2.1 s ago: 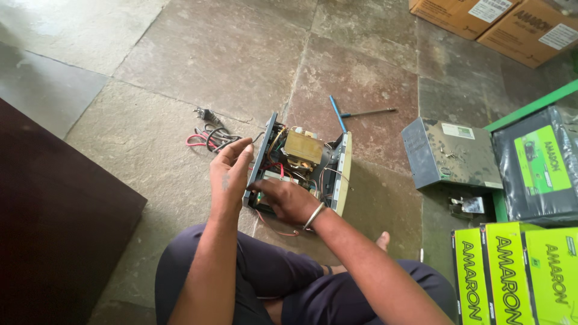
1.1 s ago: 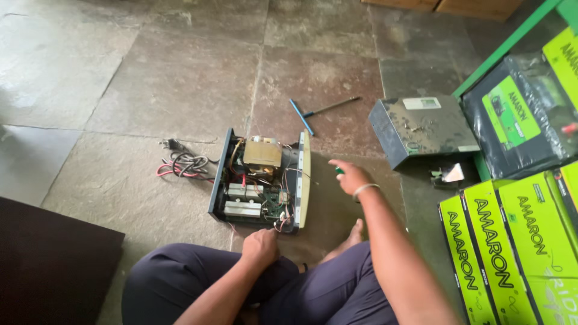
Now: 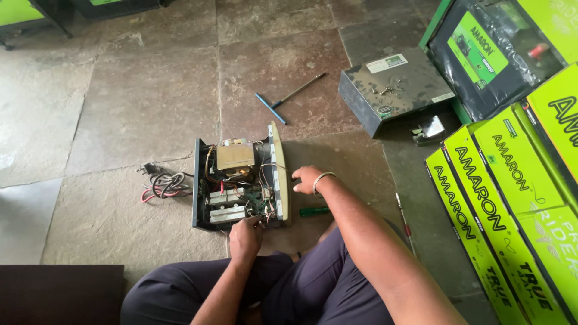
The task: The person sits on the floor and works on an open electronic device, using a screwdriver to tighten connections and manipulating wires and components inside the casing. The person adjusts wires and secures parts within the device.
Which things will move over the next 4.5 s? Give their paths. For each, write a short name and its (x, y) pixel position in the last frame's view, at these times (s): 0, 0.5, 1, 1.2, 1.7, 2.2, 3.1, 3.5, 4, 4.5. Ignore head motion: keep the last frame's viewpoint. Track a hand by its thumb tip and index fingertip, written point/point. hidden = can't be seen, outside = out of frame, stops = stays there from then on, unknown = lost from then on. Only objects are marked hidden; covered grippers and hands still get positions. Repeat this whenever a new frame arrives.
small switch with red wires: (263, 219) (266, 220) (269, 220) (268, 219) (260, 225) (262, 218) (262, 217) (246, 221) stops
left hand: (259, 223)/(261, 215) (260, 225)/(260, 218) (263, 225)/(263, 222) (262, 225)/(263, 221) (255, 233)/(253, 219) (266, 220)/(269, 217) (272, 218)/(274, 214) stops
right hand: (296, 188)/(293, 176) (294, 188)/(291, 175) (293, 188)/(289, 176) (292, 188)/(288, 176) (287, 186)/(285, 174) (277, 189)/(273, 174) (261, 194)/(255, 186) (253, 214)/(257, 208) (257, 211)/(261, 207) (258, 210)/(262, 206)

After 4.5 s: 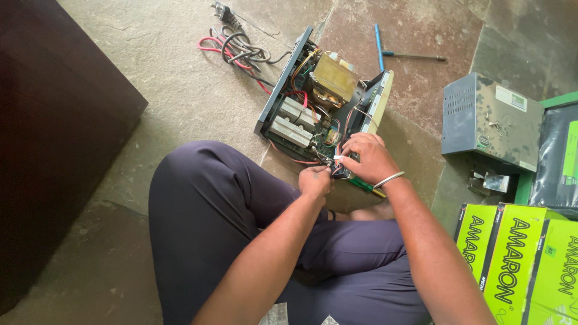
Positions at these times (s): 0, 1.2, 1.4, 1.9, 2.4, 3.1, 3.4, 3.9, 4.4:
right hand: (342, 160)/(346, 159) (337, 160)/(339, 157) (337, 159)/(338, 156) (334, 161)/(337, 159) (334, 163)/(338, 160) (337, 170)/(337, 164) (338, 169)/(340, 166) (338, 167)/(339, 167) (336, 168)/(333, 167)

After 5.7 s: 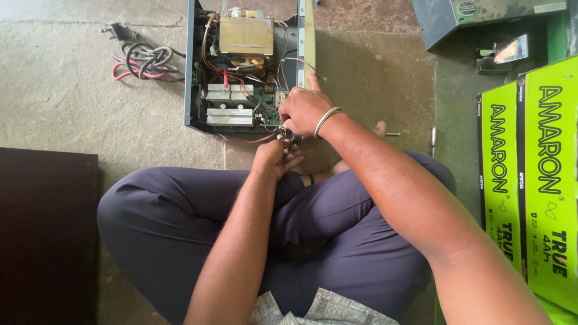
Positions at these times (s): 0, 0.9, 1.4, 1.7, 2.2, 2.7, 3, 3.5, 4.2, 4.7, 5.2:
left hand: (287, 141)/(291, 142) (290, 138)/(285, 140) (289, 136)/(284, 134) (289, 136)/(286, 134) (291, 134)/(287, 135) stops
right hand: (289, 125)/(288, 125) (291, 125)/(289, 126) (292, 123)/(290, 125) (290, 123)/(288, 123) (290, 104)/(290, 97) (292, 105)/(292, 95) (293, 104)/(293, 97) (292, 105)/(293, 99) (299, 95)/(301, 88) (302, 88)/(304, 82) (297, 97)/(299, 90)

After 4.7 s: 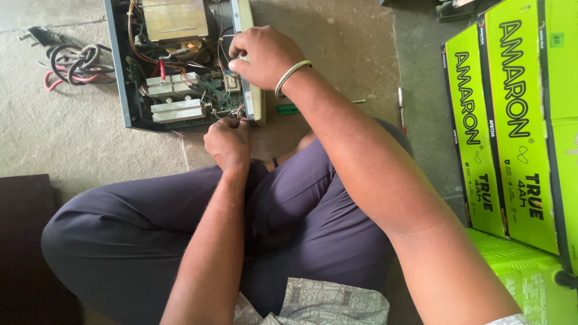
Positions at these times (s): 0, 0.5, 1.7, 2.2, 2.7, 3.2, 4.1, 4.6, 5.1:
small switch with red wires: (240, 115) (236, 116) (228, 118) (224, 116) (227, 116) (231, 115) (226, 116) (226, 121) (221, 126)
left hand: (245, 118)/(237, 120) (242, 118)/(238, 120) (226, 118)/(225, 120) (222, 119)/(222, 122) (230, 119)/(231, 125) (231, 120)/(231, 123) (231, 120)/(231, 122) (213, 116)/(223, 120) (202, 105)/(205, 103)
right hand: (235, 67)/(237, 59) (232, 78)/(234, 70) (233, 109)/(230, 112) (233, 109)/(228, 112) (234, 112)/(231, 113) (237, 112)/(233, 112) (232, 112)/(227, 113) (218, 100)/(212, 93) (219, 76)/(212, 63)

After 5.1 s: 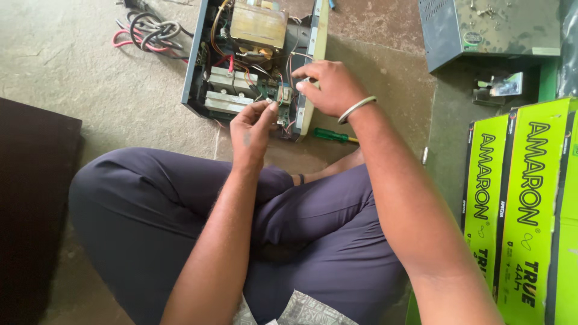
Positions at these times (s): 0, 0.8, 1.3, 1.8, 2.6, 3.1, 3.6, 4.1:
left hand: (273, 107)/(273, 106) (279, 131)/(280, 134) (276, 128)/(277, 127) (276, 126)/(277, 125) (277, 131)/(277, 127) (283, 131)/(281, 129) (274, 126)/(275, 124) (290, 164)/(286, 158)
right hand: (300, 87)/(296, 75) (297, 92)/(293, 81) (295, 94)/(292, 83) (295, 96)/(292, 84) (301, 96)/(298, 86) (307, 100)/(303, 94) (281, 131)/(285, 131) (279, 132)/(281, 128)

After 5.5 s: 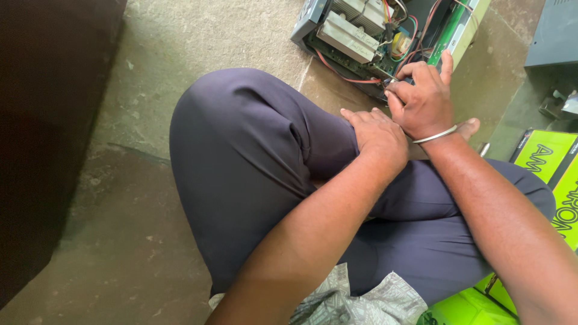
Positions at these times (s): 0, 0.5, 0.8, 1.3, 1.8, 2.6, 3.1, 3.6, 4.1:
thin wire with white connector: (464, 5) (464, 5) (464, 5) (464, 5) (464, 5) (500, 3) (489, 23) outside outside
left hand: (391, 136)/(376, 107) (389, 139)/(375, 103) (389, 124)/(375, 88) (374, 127)/(374, 85) (355, 116)/(369, 90) (372, 118)/(381, 90) (370, 115)/(368, 102) (371, 116)/(379, 87) (383, 125)/(385, 87)
right hand: (388, 93)/(393, 96) (387, 95)/(391, 97) (386, 97)/(389, 97) (386, 102)/(388, 97) (518, 35)/(520, 32) (518, 23)/(514, 22) (526, 30)/(520, 28) (493, 43)/(485, 26) (485, 25)/(477, 14)

